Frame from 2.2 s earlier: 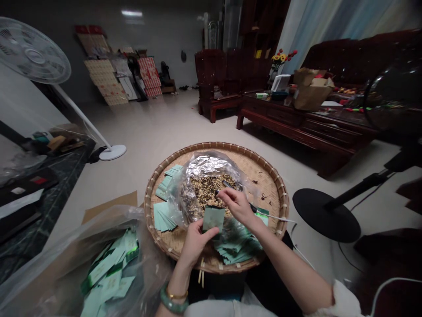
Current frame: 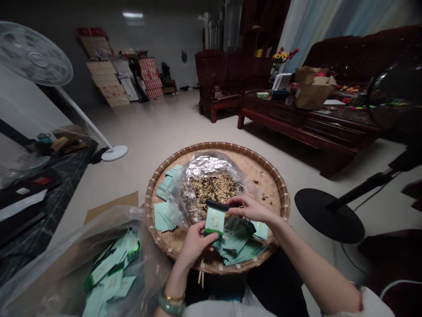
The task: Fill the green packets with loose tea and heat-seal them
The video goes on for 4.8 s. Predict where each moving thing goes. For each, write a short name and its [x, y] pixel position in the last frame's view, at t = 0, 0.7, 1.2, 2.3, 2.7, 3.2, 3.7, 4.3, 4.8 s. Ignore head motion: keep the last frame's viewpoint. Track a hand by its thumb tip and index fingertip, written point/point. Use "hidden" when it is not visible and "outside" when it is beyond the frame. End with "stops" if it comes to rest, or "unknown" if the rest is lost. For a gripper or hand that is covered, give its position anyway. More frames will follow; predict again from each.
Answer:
green tea packet: [215, 222] [214, 220] [213, 224] [208, 217] hidden hidden hidden hidden hidden
black handheld heat sealer: [229, 210] [236, 202] [229, 209] [232, 195] [235, 198] stops
green tea packet: hidden hidden hidden hidden hidden [229, 247] [230, 246] [217, 218] [215, 222]
left hand: [222, 235]/[218, 227] [218, 238]/[215, 233] [218, 238]/[215, 233] [208, 232]/[206, 228] [185, 221]/[181, 212] [229, 247]/[233, 245] [228, 244]/[231, 251] [221, 221]/[221, 225] [219, 221]/[220, 225]
right hand: [227, 212]/[223, 209] [233, 206]/[229, 203] [228, 215]/[225, 209] [224, 189]/[218, 202] [233, 258]/[232, 248] [237, 252]/[234, 247] [236, 252]/[233, 246] [225, 209]/[217, 199] [224, 216]/[216, 206]

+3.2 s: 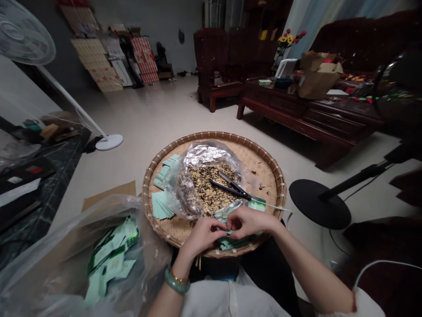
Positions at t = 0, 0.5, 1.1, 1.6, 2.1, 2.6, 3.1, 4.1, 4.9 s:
green tea packet: [226, 233] [227, 232] [215, 207] [213, 210] [219, 213] [212, 221] [214, 221] [203, 213] [197, 212]
left hand: [226, 233]/[230, 231] [225, 231]/[228, 236] [218, 209]/[219, 213] [217, 210]/[217, 213] [215, 220]/[215, 216] [201, 221]/[199, 213] [204, 220]/[203, 206] [202, 218]/[201, 204] [198, 218]/[194, 203]
right hand: [234, 238]/[230, 233] [233, 238]/[230, 232] [222, 198]/[215, 188] [222, 204]/[214, 194] [231, 211]/[228, 212] [222, 220]/[217, 221] [221, 218]/[224, 219] [223, 190]/[217, 199] [206, 206]/[197, 192]

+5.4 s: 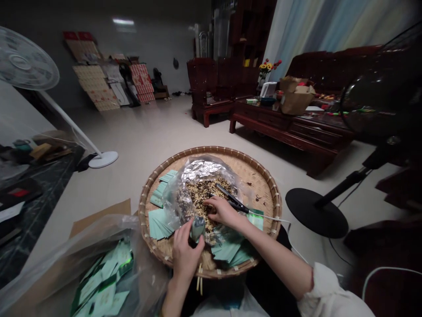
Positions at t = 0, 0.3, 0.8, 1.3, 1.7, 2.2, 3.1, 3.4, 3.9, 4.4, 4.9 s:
green tea packet: [197, 230] [198, 229] [201, 217] [207, 211] [208, 212] [199, 213] [202, 213] [203, 212] [202, 212] stops
left hand: [198, 234]/[194, 220] [198, 234]/[194, 220] [201, 221]/[198, 206] [207, 217]/[205, 202] [208, 217]/[206, 201] [200, 216]/[195, 201] [203, 216]/[201, 201] stops
right hand: [211, 215]/[203, 205] [210, 215]/[203, 212] [216, 203]/[210, 200] [220, 203]/[213, 205] [211, 202]/[203, 198] [214, 221]/[208, 210] [209, 202]/[203, 198] [205, 202]/[202, 200] [209, 193]/[206, 193] [207, 198]/[201, 198] [207, 220]/[204, 212]

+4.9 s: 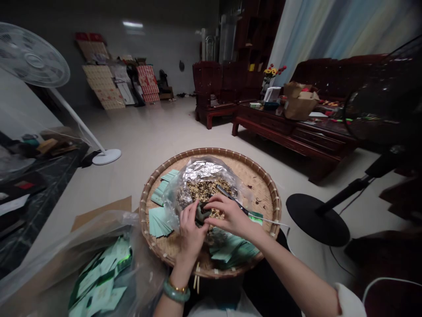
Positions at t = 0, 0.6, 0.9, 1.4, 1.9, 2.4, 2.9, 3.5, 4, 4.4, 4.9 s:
black handheld heat sealer: [231, 199] [231, 199] [231, 199] [231, 199] [231, 199] [231, 199] [229, 200] [229, 211] [228, 209] stops
green tea packet: [202, 214] [210, 214] [209, 213] [208, 222] [207, 223] [208, 225] [207, 223] [213, 229] [211, 225] [210, 221] [208, 217]
left hand: [205, 217]/[199, 199] [206, 223]/[204, 225] [209, 226]/[207, 225] [208, 220]/[208, 216] [207, 215]/[209, 213] [213, 222]/[214, 220] [214, 220]/[214, 221] [221, 225]/[219, 225] [218, 228]/[215, 228] [216, 227]/[213, 227] [211, 226]/[210, 227]
right hand: [207, 218]/[204, 211] [221, 202]/[222, 206] [216, 205]/[222, 212] [212, 213]/[217, 213] [209, 212]/[218, 219] [208, 212]/[214, 218] [224, 204]/[224, 192] [222, 215]/[216, 209] [221, 211]/[216, 205] [223, 209]/[219, 204] [223, 205]/[219, 199]

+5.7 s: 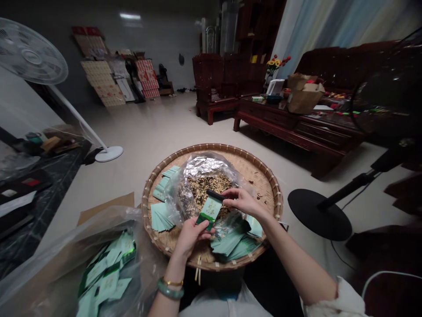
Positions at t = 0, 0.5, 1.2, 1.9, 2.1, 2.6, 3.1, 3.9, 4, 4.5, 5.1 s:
green tea packet: [209, 214] [211, 211] [126, 228] [105, 291] [105, 291] hidden hidden hidden hidden hidden hidden
green tea packet: hidden hidden hidden [225, 247] [224, 246] [211, 232] [212, 226] [214, 218] [213, 220] [213, 223] [203, 225]
left hand: [212, 221]/[211, 221] [212, 223]/[210, 224] [168, 216]/[165, 208] [220, 252]/[221, 244] [218, 243]/[221, 245] [215, 222]/[214, 227] [215, 216]/[209, 223] [202, 215]/[208, 214] [200, 215]/[209, 216] [210, 235]/[214, 212] [201, 231]/[201, 216]
right hand: [222, 202]/[219, 197] [226, 188]/[222, 187] [219, 226]/[218, 226] [228, 261]/[223, 247] [228, 261]/[223, 246] [216, 234]/[206, 230] [212, 239]/[218, 241] [213, 224]/[208, 228] [215, 217]/[207, 227] [214, 223]/[209, 228] [215, 206]/[208, 208]

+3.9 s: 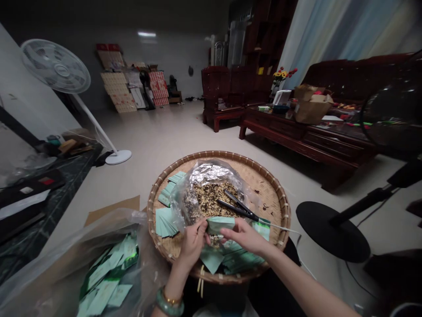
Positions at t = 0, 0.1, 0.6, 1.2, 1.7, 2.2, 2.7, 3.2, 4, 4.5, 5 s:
green tea packet: [219, 226] [218, 228] [218, 231] [208, 233] [201, 232] [200, 229] [201, 228] [199, 229] [199, 227] [210, 216] [201, 216]
left hand: [207, 222]/[213, 222] [205, 222]/[213, 224] [214, 243]/[219, 220] [206, 238]/[206, 223] [202, 237]/[196, 222] [202, 235]/[196, 221] [201, 234]/[197, 221] [201, 235]/[196, 221] [201, 232]/[197, 217] [210, 221]/[207, 206] [203, 221]/[196, 207]
right hand: [219, 232]/[213, 235] [221, 224]/[212, 235] [220, 231]/[214, 236] [221, 213]/[213, 216] [209, 222]/[199, 202] [211, 211]/[208, 209] [206, 202]/[206, 195] [210, 216]/[204, 204] [222, 211]/[218, 201] [225, 209]/[213, 200] [223, 205]/[217, 203]

